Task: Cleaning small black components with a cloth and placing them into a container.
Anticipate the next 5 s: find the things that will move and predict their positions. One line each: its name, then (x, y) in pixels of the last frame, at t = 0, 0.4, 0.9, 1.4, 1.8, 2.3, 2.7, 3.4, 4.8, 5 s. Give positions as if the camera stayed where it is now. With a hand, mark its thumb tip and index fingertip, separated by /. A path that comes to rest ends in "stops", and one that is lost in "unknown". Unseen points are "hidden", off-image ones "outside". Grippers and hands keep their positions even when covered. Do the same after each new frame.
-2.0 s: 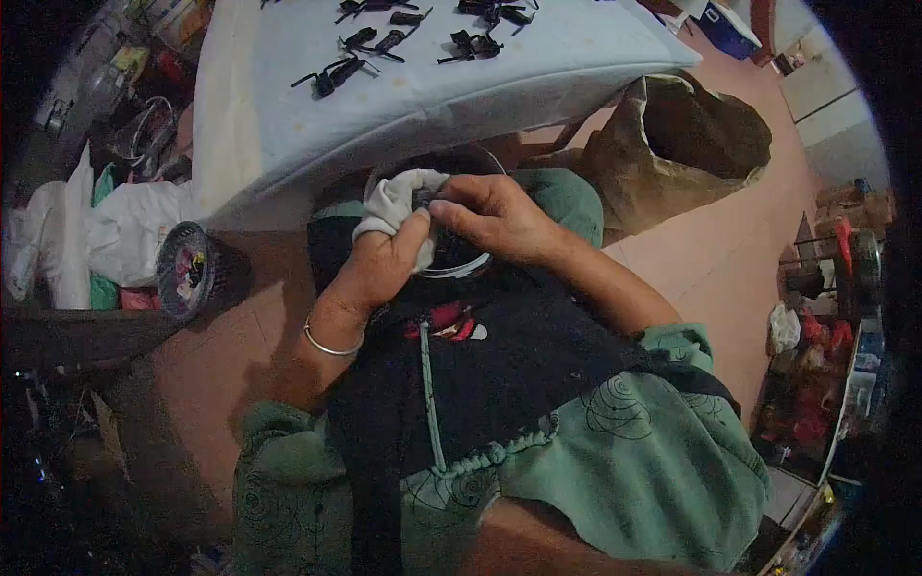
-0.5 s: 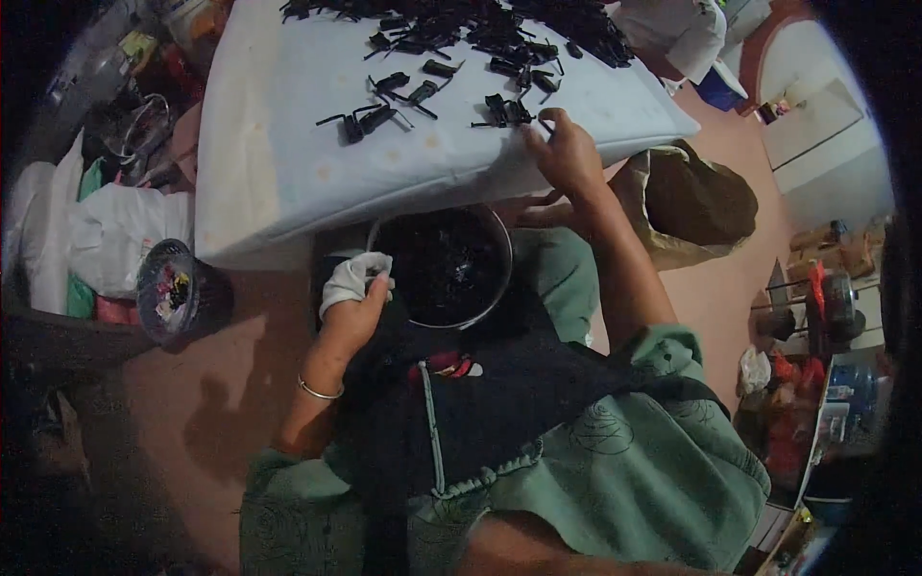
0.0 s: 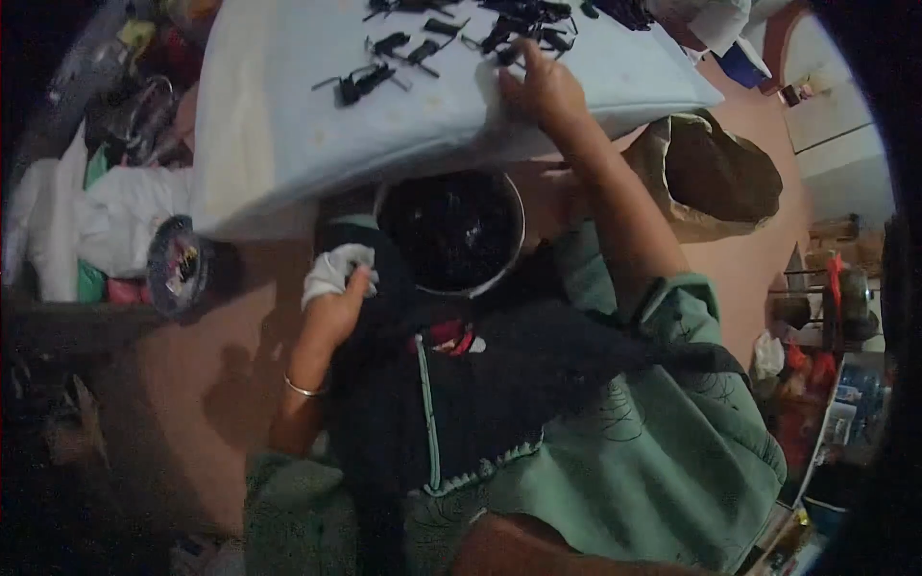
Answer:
white cloth: (333, 272) (382, 167) (423, 40) (449, 100) (440, 104) (414, 84) (439, 100) (436, 97) (442, 105) (436, 118)
small black component: hidden hidden hidden (484, 99) (482, 96) (449, 77) (468, 99) (464, 98) (471, 103) (462, 111)
left hand: (360, 267)/(365, 254) (427, 157)/(433, 132) (463, 61)/(450, 40) (499, 111)/(492, 88) (490, 111)/(480, 87) (458, 90)/(446, 76) (473, 111)/(474, 92) (476, 109)/(476, 86) (475, 115)/(476, 95) (465, 128)/(467, 100)
right hand: (505, 72)/(518, 53) (501, 88)/(505, 76) (497, 89)/(504, 82) (495, 88)/(505, 95) (491, 102)/(493, 122) (485, 126)/(483, 127) (484, 107)/(486, 119) (502, 100)/(495, 123) (485, 103)/(482, 138) (478, 112)/(471, 141)

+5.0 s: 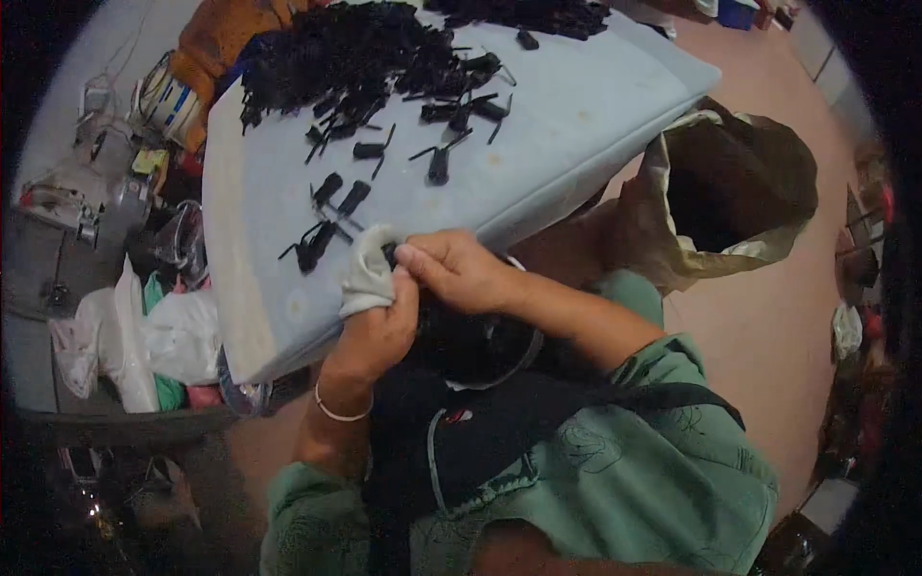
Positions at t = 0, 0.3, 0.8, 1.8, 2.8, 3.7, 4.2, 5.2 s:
white cloth: (367, 272) (383, 305) (356, 250) (368, 65) (527, 21) (532, 8) outside (685, 113)
small black component: (438, 166) (439, 165) (442, 172) (442, 184) stops
pile of black components: (521, 14) (521, 14) (521, 14) (521, 14) (558, 31) outside (511, 14) (722, 140)
left hand: (398, 270)/(394, 238) (422, 312)/(424, 273) (403, 239)/(403, 215) (406, 84)/(402, 77) (588, 17)/(546, 8) (589, 27)/(563, 2) outside (728, 113)/(708, 99)
right hand: (401, 255)/(413, 276) (426, 195)/(453, 189) (453, 191)/(447, 182) (465, 142)/(465, 123) outside/(567, 1) (672, 44)/(670, 42) outside (719, 92)/(706, 95)

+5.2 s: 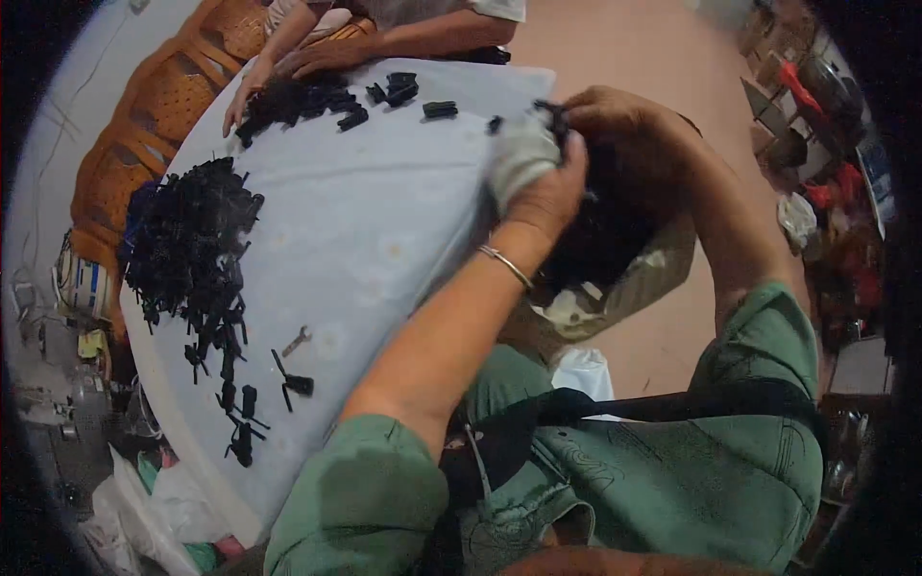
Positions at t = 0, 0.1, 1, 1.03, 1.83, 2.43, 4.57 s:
white cloth: (521, 158) (574, 202) (282, 158) (281, 154) (415, 161) (284, 155) (256, 467)
pile of black components: (576, 166) (320, 96) (380, 138) (380, 137) (492, 149) (365, 113) hidden
left hand: (572, 133)/(546, 125) (625, 201)/(607, 193) (314, 122)/(292, 127) (313, 120)/(291, 125) (497, 157)/(453, 118) (331, 130)/(306, 134) (309, 453)/(243, 433)
right hand: (558, 105)/(547, 112) (593, 146)/(594, 139) (488, 59)/(493, 58) (487, 60)/(490, 59) (468, 113)/(469, 109) (463, 94)/(466, 84) (379, 136)/(374, 127)

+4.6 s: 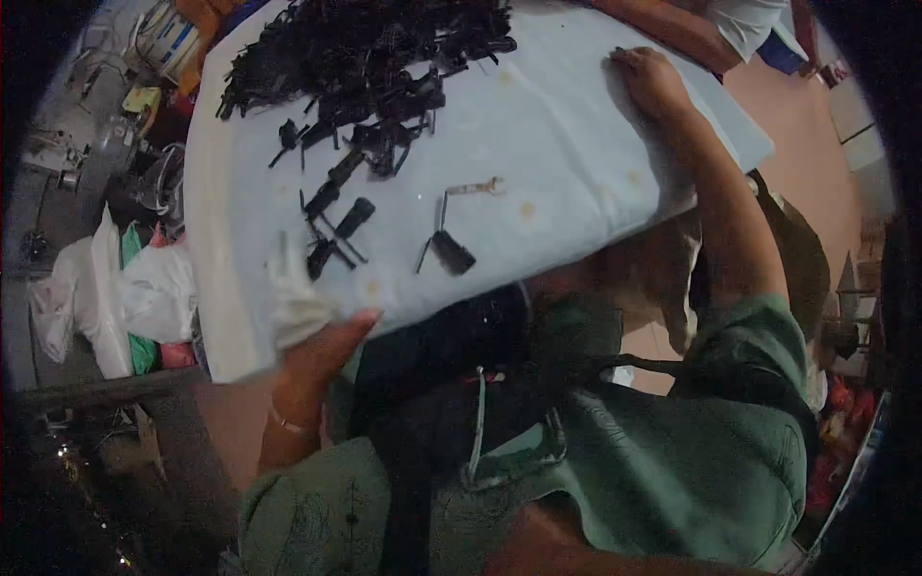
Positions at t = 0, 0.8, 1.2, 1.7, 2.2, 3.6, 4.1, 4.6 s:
white cloth: (295, 295) (333, 231) (331, 257) (299, 223) (381, 174) (355, 297) (349, 315) (309, 314)
small black component: hidden hidden hidden hidden hidden (401, 276) (390, 289) (332, 290)
small metal wrench: (475, 187) (490, 182) (509, 173) (536, 160) (491, 180) hidden hidden (384, 335)
left hand: (368, 309)/(303, 249) (379, 215)/(362, 187) (380, 242)/(361, 212) (359, 211)/(361, 175) (417, 187)/(429, 152) (406, 292)/(397, 258) (397, 301)/(385, 270) (343, 298)/(337, 259)
right hand: (624, 69)/(620, 58) (508, 175)/(507, 148) (475, 195)/(475, 183) (527, 155)/(530, 156) (477, 196)/(470, 172) (418, 294)/(423, 307) (402, 286)/(410, 303) (413, 319)/(412, 310)

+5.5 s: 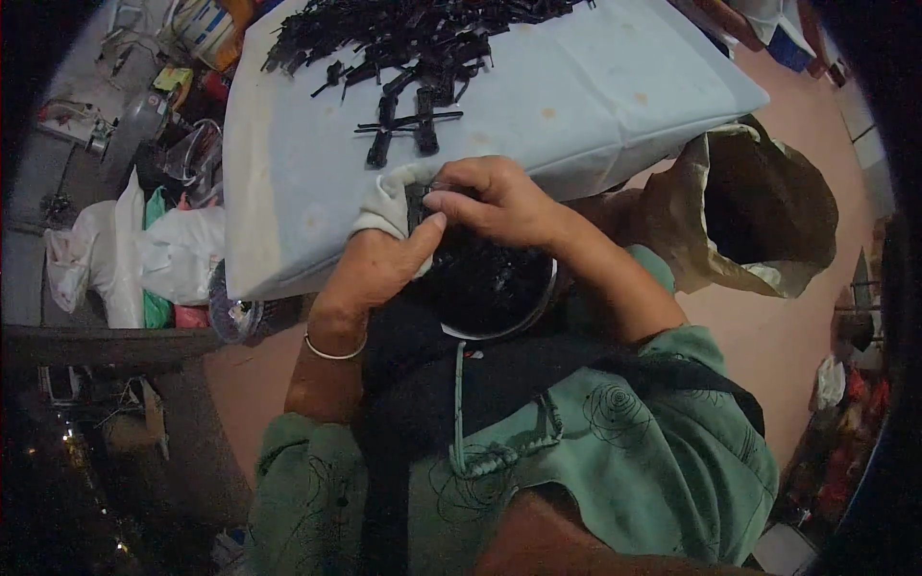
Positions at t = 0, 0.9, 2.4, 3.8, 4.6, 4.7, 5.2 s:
white cloth: (389, 204) (380, 208) (379, 198) (381, 208) (380, 218) (380, 225) (417, 257)
small black component: (426, 138) (426, 138) (424, 197) (409, 186) (412, 202) (408, 207) hidden
left hand: (438, 213)/(437, 172) (418, 213)/(417, 181) (428, 201)/(419, 174) (411, 197)/(412, 169) (419, 213)/(418, 180) (413, 221)/(412, 188) (452, 255)/(451, 236)
right hand: (436, 202)/(440, 196) (422, 205)/(440, 224) (442, 224)/(444, 198) (443, 206)/(445, 206) (426, 207)/(444, 221) (416, 214)/(431, 232) (429, 180)/(454, 169)

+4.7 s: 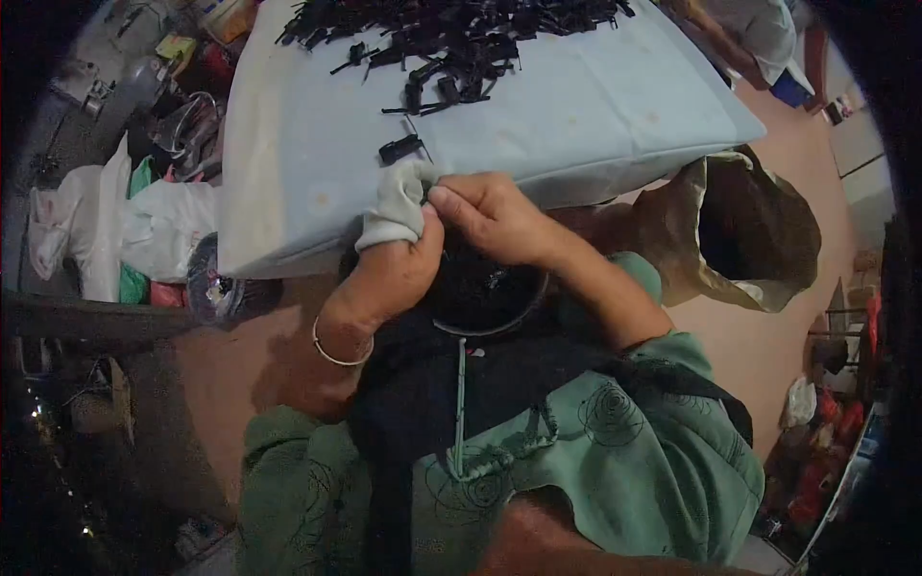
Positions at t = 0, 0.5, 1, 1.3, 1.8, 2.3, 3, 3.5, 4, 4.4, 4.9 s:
white cloth: (395, 206) (419, 245) (370, 274) (344, 257) (370, 256) (386, 258) (371, 225) (402, 237) (400, 224) (357, 100) outside
small black component: (399, 148) (399, 148) (454, 224) (418, 239) (407, 242) (405, 227) (402, 209) (434, 229) (432, 208) hidden hidden
small metal wrench: hidden hidden hidden hidden hidden hidden hidden hidden hidden (549, 137) (555, 103)
left hand: (429, 205)/(432, 173) (456, 246)/(456, 227) (420, 286)/(427, 270) (414, 282)/(416, 256) (421, 248)/(424, 223) (427, 248)/(425, 219) (417, 223)/(418, 203) (436, 236)/(440, 203) (439, 230)/(438, 190) (416, 108)/(413, 79) outside
right hand: (432, 199)/(442, 219) (443, 168)/(467, 161) (468, 230)/(484, 230) (450, 257)/(460, 239) (430, 232)/(455, 246) (428, 226)/(428, 248) (450, 240)/(456, 235) (447, 226)/(463, 234) (438, 215)/(453, 241) (530, 145)/(544, 165) (554, 109)/(559, 118)

